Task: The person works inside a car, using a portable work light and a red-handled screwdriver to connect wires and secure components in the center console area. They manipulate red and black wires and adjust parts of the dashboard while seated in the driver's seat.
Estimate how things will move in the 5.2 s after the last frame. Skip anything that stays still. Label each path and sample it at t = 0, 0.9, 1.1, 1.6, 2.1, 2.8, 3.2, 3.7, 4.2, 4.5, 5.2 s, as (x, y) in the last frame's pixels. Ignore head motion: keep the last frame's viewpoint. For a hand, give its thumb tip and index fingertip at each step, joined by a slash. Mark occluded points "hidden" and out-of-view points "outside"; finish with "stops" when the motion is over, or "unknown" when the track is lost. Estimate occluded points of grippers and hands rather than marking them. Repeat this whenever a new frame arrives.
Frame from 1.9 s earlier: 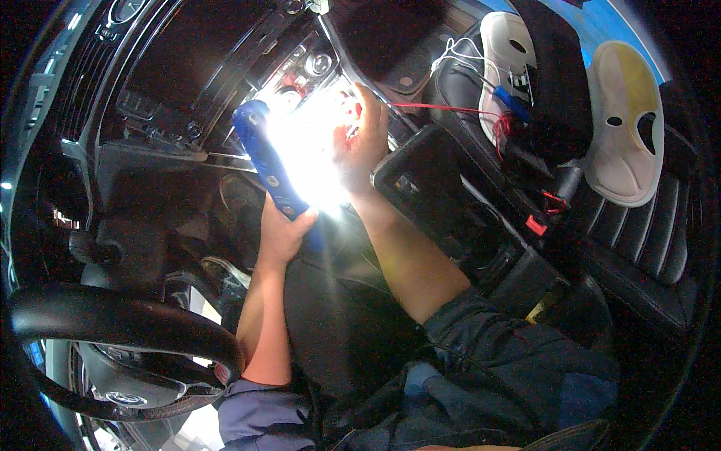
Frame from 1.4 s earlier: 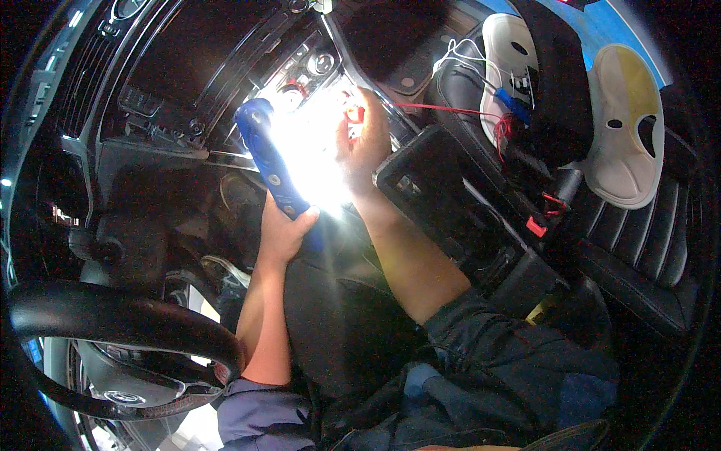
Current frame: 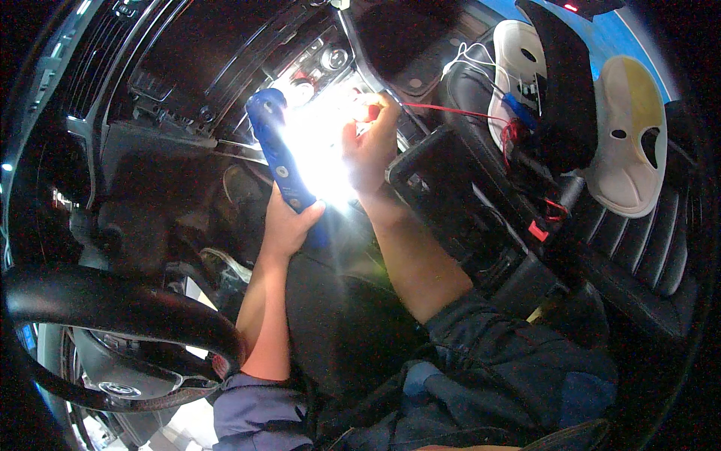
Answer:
blue LED work light: (286, 165) (286, 163) (286, 163) (284, 164) (251, 178) (255, 187) (266, 180) (264, 180) (265, 179) (280, 194) (312, 231)
red-handled screwdriver: (367, 113) (359, 120) (362, 121) (376, 124) (307, 201) (314, 197) (321, 197) (322, 197) (324, 195) (319, 195) (327, 194)
left hand: (324, 204)/(302, 171) (324, 203)/(300, 171) (323, 204)/(301, 171) (322, 203)/(300, 172) (310, 203)/(283, 177) (299, 210)/(276, 191) (306, 211)/(286, 190) (304, 211)/(282, 190) (305, 206)/(284, 188) (300, 206)/(272, 186) (307, 207)/(283, 189)
right hand: (349, 112)/(367, 98) (345, 115)/(354, 102) (350, 115)/(357, 105) (358, 119)/(368, 111) (290, 190)/(299, 178) (323, 140)/(349, 109) (318, 147)/(350, 105) (323, 143)/(346, 112) (333, 135)/(336, 123) (319, 148)/(330, 123) (333, 149)/(335, 124)

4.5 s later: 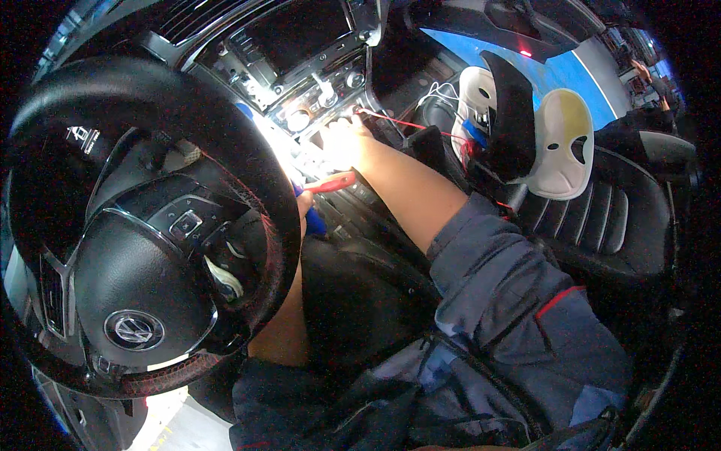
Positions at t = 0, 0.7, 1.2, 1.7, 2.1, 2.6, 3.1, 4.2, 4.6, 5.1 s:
blue LED work light: (291, 180) (313, 216) (292, 175) (296, 180) (311, 216) (317, 218) (316, 219) (279, 169) (272, 171) (302, 199)
left hand: (307, 191)/(283, 173) (312, 194)/(291, 178) (308, 192)/(293, 181) (311, 192)/(285, 171) (310, 189)/(285, 171) (311, 193)/(292, 179) (312, 190)/(297, 179) (304, 193)/(290, 183) stops
right hand: (318, 152)/(326, 135) (329, 154)/(330, 136) (328, 155)/(325, 134) (323, 152)/(322, 134) (319, 154)/(320, 133) (318, 160)/(323, 136) (320, 159)/(326, 139) (327, 141)/(353, 111) (336, 138)/(353, 115) (329, 133)/(337, 116)

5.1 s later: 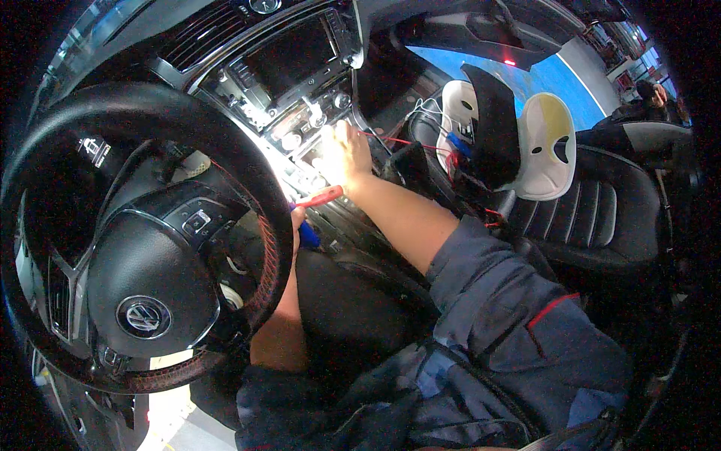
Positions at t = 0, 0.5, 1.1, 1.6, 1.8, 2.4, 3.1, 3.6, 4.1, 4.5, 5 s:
blue LED work light: (297, 214) (297, 218) (293, 217) (287, 208) (285, 207) (275, 184) (285, 150) (356, 53) (360, 73) (366, 65) (365, 69)
red-handled screwdriver: (315, 200) (316, 198) (314, 198) (315, 197) (311, 195) (319, 197) (409, 83) (408, 88) (416, 100) (419, 95) (422, 98)
console tray panel with power socket: (321, 145) (319, 145) (317, 148) (317, 148) (317, 149) (325, 142) (325, 142) (325, 142) (308, 160) (313, 158) (324, 165)
left hand: (302, 211)/(283, 199) (304, 210)/(280, 192) (301, 209)/(271, 190) (302, 210)/(263, 185) (299, 210)/(268, 189) (303, 207)/(275, 191) (331, 174)/(302, 162) (355, 128)/(348, 115) (324, 157)/(318, 152) (327, 161)/(320, 162) (343, 180)/(340, 179)
right hand: (321, 151)/(328, 136) (322, 140)/(321, 134) (314, 152)/(315, 153) (321, 161)/(334, 143) (323, 153)/(333, 141) (323, 200)/(335, 193) (394, 100)/(390, 86) (416, 107)/(402, 72) (423, 117)/(400, 90) stops

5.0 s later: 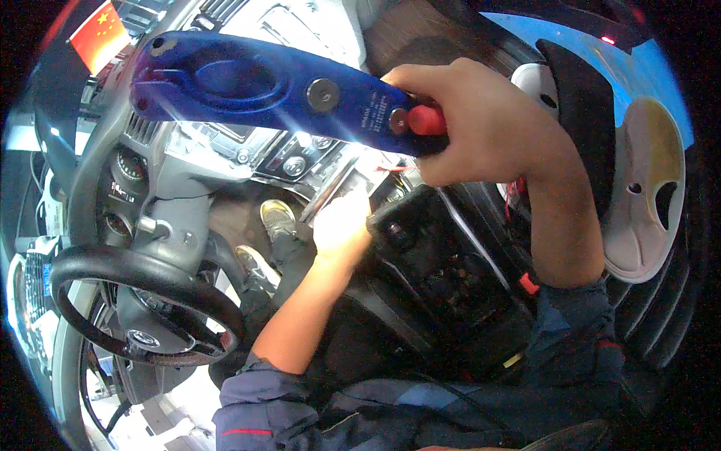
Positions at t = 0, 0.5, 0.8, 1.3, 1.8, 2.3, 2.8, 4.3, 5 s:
blue LED work light: (315, 96) (345, 128) (373, 119) (370, 133) (357, 138) (355, 130) (376, 137) (407, 116) (391, 75)
red-handled screwdriver: (425, 121) (423, 150) (428, 163) (433, 163) (424, 168) (435, 152) hidden (470, 129) (473, 105)
console tray panel with power socket: (344, 186) (342, 232) (356, 238) (357, 240) (365, 245) (356, 241) (334, 208) (337, 172) (346, 164)
left hand: (363, 206)/(360, 204) (357, 256)/(354, 237) (371, 263)/(366, 246) (371, 263)/(367, 249) (376, 272)/(373, 252) (367, 266)/(364, 242) (344, 245)/(351, 218) (356, 197)/(357, 175) (369, 176)/(363, 170)
right hand: (431, 158)/(393, 107) (414, 176)/(384, 124) (416, 183)/(389, 132) (418, 184)/(405, 154) (414, 193)/(389, 153) (433, 176)/(396, 130) (449, 189)/(414, 138) (495, 170)/(465, 139) (480, 151)/(458, 117)

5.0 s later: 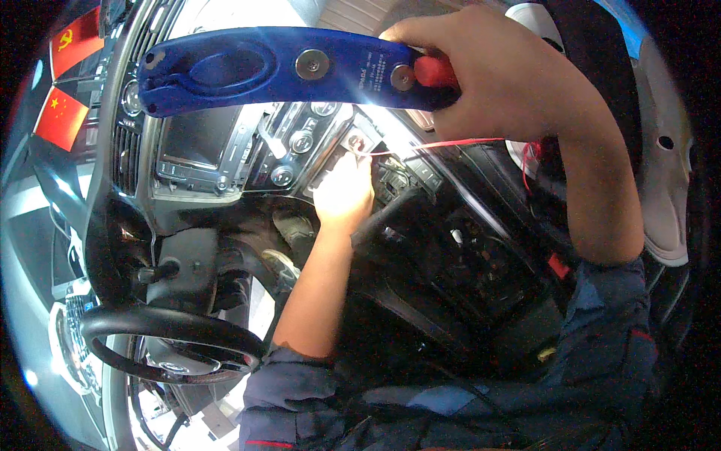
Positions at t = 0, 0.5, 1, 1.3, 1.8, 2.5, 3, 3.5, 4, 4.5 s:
blue LED work light: (312, 68) (312, 48) (321, 11) (340, 35) (343, 20) (448, 201) (503, 314) (580, 256) (494, 288) (476, 265)
red-handled screwdriver: (434, 72) (436, 61) (445, 39) (468, 49) (467, 43) (569, 203) (612, 323) (583, 344) (415, 334) (425, 329)
console tray panel with power socket: (340, 158) (344, 153) (343, 152) (342, 153) (342, 153) (348, 146) (352, 141) (351, 145) (346, 152) (342, 154)
left hand: (365, 166)/(359, 161) (369, 154)/(357, 153) (361, 162)/(358, 143) (360, 163)/(360, 139) (360, 160)/(357, 132) (378, 151)/(355, 135) (369, 137)/(353, 150) (361, 159)/(353, 154) (352, 171)/(356, 157) (345, 165)/(348, 152)
right hand: (454, 134)/(420, 92) (444, 129)/(407, 70) (438, 112)/(415, 53) (477, 147)/(437, 57) (477, 93)/(416, 28) (559, 307)/(545, 201) (552, 380)/(565, 312) (503, 389)/(522, 277) (484, 362)/(437, 295) (426, 410)/(446, 310)

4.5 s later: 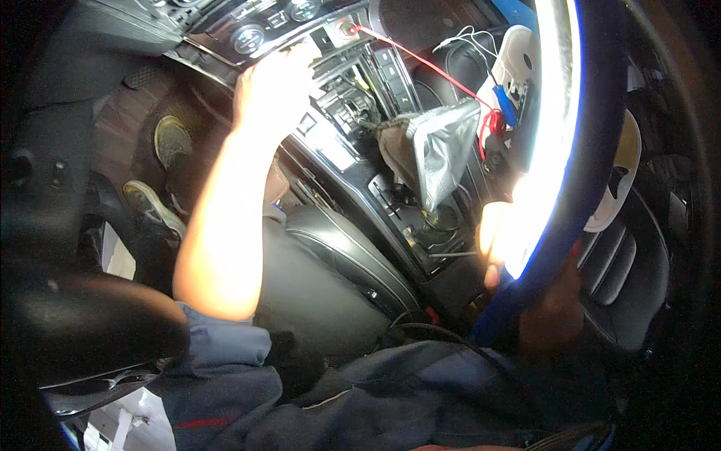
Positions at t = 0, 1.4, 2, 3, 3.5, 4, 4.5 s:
blue LED work light: (569, 180) (541, 121) (531, 136) (535, 140) (532, 141) (538, 123) (551, 121)
red-handled screwdriver: (479, 253) (568, 191) (560, 196) (562, 209) (563, 213) (570, 195) (573, 178)
console tray panel with power socket: (304, 54) (331, 94) (319, 134) (315, 138) (315, 137) (353, 74) (334, 18)
left hand: (305, 67)/(311, 56) (325, 118)/(326, 106) (330, 158)/(325, 152) (344, 169)/(333, 142) (345, 168)/(336, 150) (355, 91)/(350, 86) (330, 47)/(330, 51)
right hand: (511, 333)/(503, 229) (529, 219)/(514, 153) (510, 235)/(508, 163) (523, 249)/(510, 156) (523, 250)/(508, 164) (524, 230)/(519, 159) (538, 208)/(532, 136)

